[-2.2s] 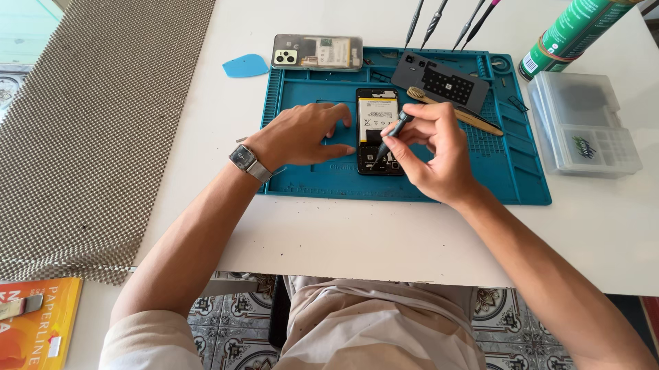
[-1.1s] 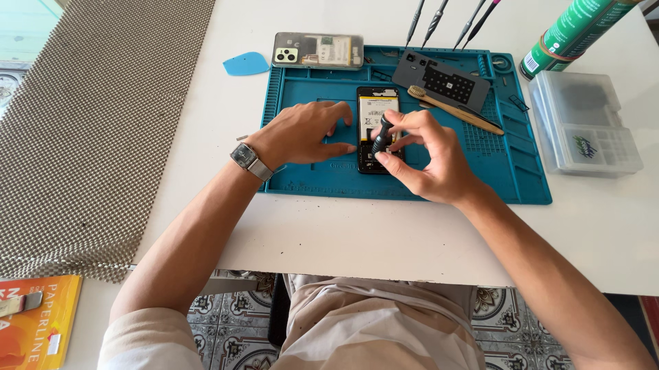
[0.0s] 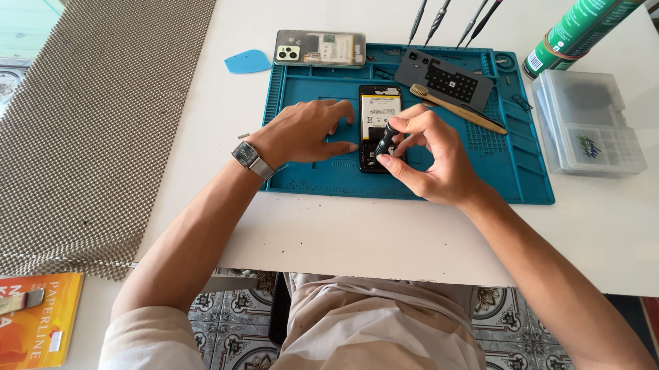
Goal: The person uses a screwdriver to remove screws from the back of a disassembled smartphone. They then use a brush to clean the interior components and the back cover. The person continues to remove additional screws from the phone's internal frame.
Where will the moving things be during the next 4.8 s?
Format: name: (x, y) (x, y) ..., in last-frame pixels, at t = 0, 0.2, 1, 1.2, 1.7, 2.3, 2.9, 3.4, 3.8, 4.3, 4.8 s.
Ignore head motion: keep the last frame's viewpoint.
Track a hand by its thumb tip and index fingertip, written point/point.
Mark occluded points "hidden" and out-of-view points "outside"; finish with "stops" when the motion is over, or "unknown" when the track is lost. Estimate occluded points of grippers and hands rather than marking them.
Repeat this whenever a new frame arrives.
opened black smartphone with exposed battery: (381, 127) (381, 127) (381, 127) (381, 127) (381, 127) (381, 127) (387, 129) (385, 126) (383, 141) (384, 144) (380, 148)
dark gray precision screwdriver: (386, 140) (385, 140) (380, 141) (378, 141) (380, 140) (387, 144) (503, 91) (485, 114) (471, 132) (527, 162) (527, 162)
wooden toothbrush: (459, 110) (459, 110) (459, 110) (459, 110) (459, 110) (459, 110) (459, 110) (459, 110) (458, 111) (452, 111) (446, 100)
left hand: (354, 151)/(345, 121) (354, 151)/(345, 123) (354, 150)/(345, 122) (353, 151)/(345, 122) (354, 150)/(345, 122) (355, 151)/(346, 121) (396, 163)/(355, 98) (378, 179)/(362, 102) (357, 170)/(370, 119) (374, 136)/(371, 118) (348, 179)/(356, 126)
right hand: (383, 158)/(394, 129) (381, 158)/(392, 130) (379, 160)/(389, 127) (383, 158)/(391, 124) (386, 154)/(392, 125) (391, 139)/(404, 122) (475, 103)/(477, 85) (463, 113)/(468, 104) (457, 122)/(463, 111) (455, 116)/(452, 112) (448, 97)/(446, 99)

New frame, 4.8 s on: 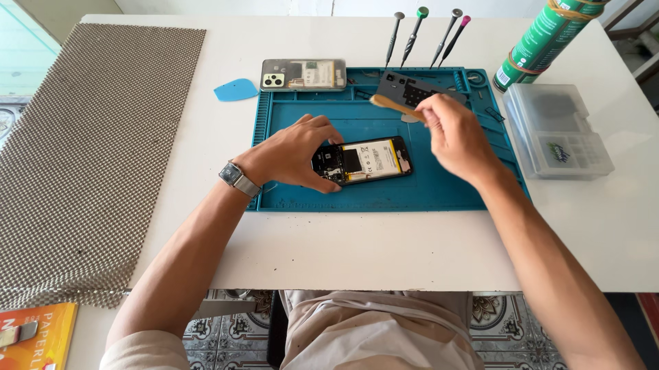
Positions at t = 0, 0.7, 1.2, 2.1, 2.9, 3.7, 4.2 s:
opened black smartphone with exposed battery: (361, 161) (363, 158) (363, 159) (364, 157) (375, 163) (364, 121) (342, 129)
wooden toothbrush: (414, 113) (417, 144) (403, 143) (397, 143) (417, 134) (411, 164) (397, 150)
left hand: (334, 192)/(338, 142) (334, 189)/(342, 141) (333, 189)/(353, 142) (334, 189)/(346, 133) (346, 164)/(339, 148) (363, 176)/(350, 71) (320, 107)/(363, 117)
right hand: (421, 110)/(420, 112) (412, 146)/(429, 142) (393, 142)/(411, 146) (389, 142)/(410, 145) (403, 157)/(409, 147) (375, 174)/(395, 119) (400, 137)/(420, 164)

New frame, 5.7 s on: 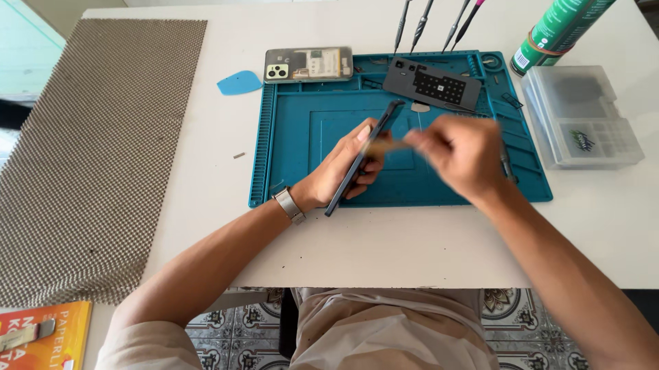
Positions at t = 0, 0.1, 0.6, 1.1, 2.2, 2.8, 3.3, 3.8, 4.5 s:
opened black smartphone with exposed battery: (364, 157) (363, 156) (359, 156) (359, 145) (349, 122) (362, 130) (353, 127) (360, 135) (365, 140)
wooden toothbrush: (406, 145) (425, 122) (412, 130) (361, 189) (401, 150) (404, 139) (401, 152) (405, 146) (426, 110)
left hand: (364, 129)/(387, 147) (364, 125)/(388, 147) (361, 125)/(389, 153) (350, 116)/(390, 135) (315, 92)/(372, 93) (328, 99)/(383, 106) (321, 96)/(375, 107) (332, 101)/(379, 127) (337, 104)/(383, 128)
right hand: (408, 131)/(424, 143) (428, 107)/(442, 131) (416, 120)/(431, 134) (359, 190)/(389, 185) (394, 146)/(421, 161) (400, 136)/(424, 151) (398, 144)/(421, 157) (403, 141)/(427, 155) (427, 106)/(443, 127)

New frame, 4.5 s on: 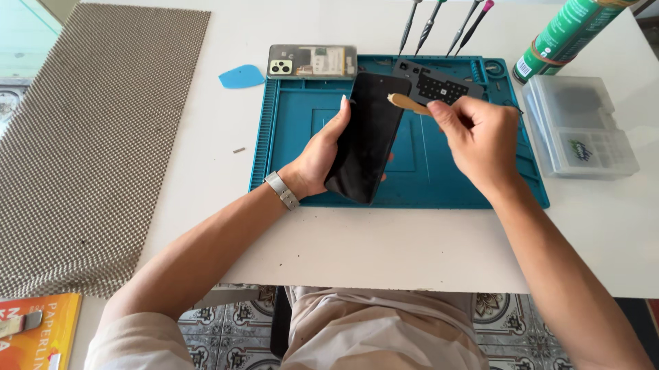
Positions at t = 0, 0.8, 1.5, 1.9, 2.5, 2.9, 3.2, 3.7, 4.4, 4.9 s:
opened black smartphone with exposed battery: (368, 138) (361, 136) (375, 139) (369, 129) (374, 146) (360, 132) (342, 130) (353, 137) (352, 146) (352, 146)
wooden toothbrush: (429, 110) (421, 130) (435, 102) (407, 127) (412, 162) (417, 155) (430, 169) (430, 169) (421, 150) (418, 154)
left hand: (341, 99)/(386, 126) (334, 96)/(388, 106) (351, 105)/(402, 122) (345, 104)/(386, 106) (373, 154)/(377, 107) (369, 118)/(352, 104) (365, 123)/(344, 105) (365, 170)/(359, 104) (365, 160)/(356, 101) (322, 96)/(316, 33)
right hand: (431, 105)/(446, 128) (425, 130)/(433, 149) (439, 99)/(448, 125) (411, 127)/(426, 150) (409, 142)/(428, 165) (413, 145)/(436, 156) (469, 118)/(478, 117) (429, 142)/(434, 124) (413, 155)/(414, 149) (412, 159)/(415, 155)

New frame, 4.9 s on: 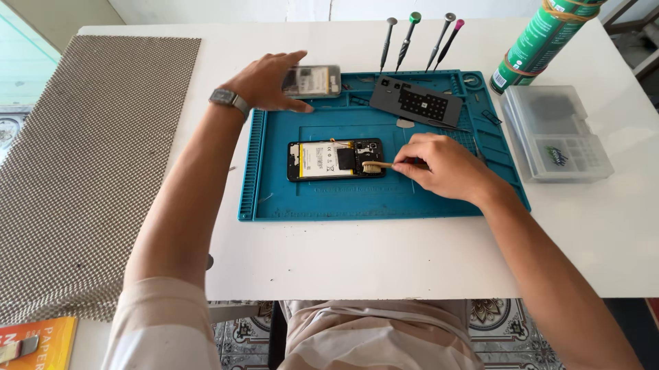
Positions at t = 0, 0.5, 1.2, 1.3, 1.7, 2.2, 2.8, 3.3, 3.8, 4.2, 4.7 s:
opened black smartphone with exposed battery: (336, 159) (336, 159) (336, 159) (336, 159) (336, 159) (336, 159) (332, 162) (340, 154) (348, 150) (347, 155) (342, 152)
wooden toothbrush: (402, 166) (403, 165) (404, 166) (406, 163) (406, 163) (402, 168) (403, 157) (391, 143) stops
left hand: (306, 113)/(298, 53) (281, 104)/(284, 64) (319, 103)/(333, 61) (319, 103)/(334, 69) (322, 104)/(334, 66) (320, 104)/(309, 55) (316, 189)/(306, 134) (320, 170)/(309, 134) (317, 152)/(310, 139) (321, 139)/(315, 125) (314, 126)/(305, 110)
right hand: (395, 171)/(398, 167) (395, 170)/(399, 169) (396, 173)/(402, 172) (395, 171)/(401, 170) (396, 170)/(401, 169) (397, 173)/(401, 172) (407, 154)/(409, 151) (377, 173)/(373, 150) (388, 152)/(387, 138) (395, 145)/(389, 137) (390, 159)/(384, 151)

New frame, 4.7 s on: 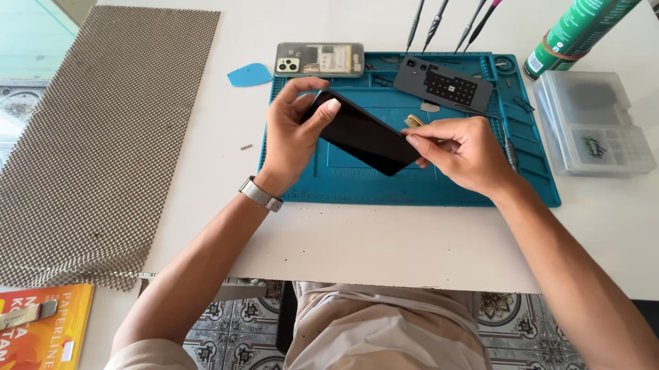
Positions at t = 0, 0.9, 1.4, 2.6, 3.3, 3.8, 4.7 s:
opened black smartphone with exposed battery: (364, 133) (368, 134) (378, 135) (352, 122) (367, 128) (352, 131) (376, 144)
dark gray precision screwdriver: (511, 153) (511, 153) (511, 153) (511, 153) (511, 153) (513, 157) (484, 116)
wooden toothbrush: (418, 124) (418, 124) (418, 124) (418, 124) (545, 110) (521, 115) hidden
left hand: (337, 104)/(329, 87) (354, 118)/(358, 108) (369, 155)/(375, 145) (335, 105)/(360, 98) (374, 151)/(356, 101) (351, 158)/(332, 92) (367, 170)/(344, 120)
right hand: (414, 142)/(407, 134) (422, 146)/(417, 134) (415, 138)/(415, 123) (497, 92)/(510, 102) (528, 105)/(542, 97) (508, 170)/(535, 164) (482, 99)/(497, 84)

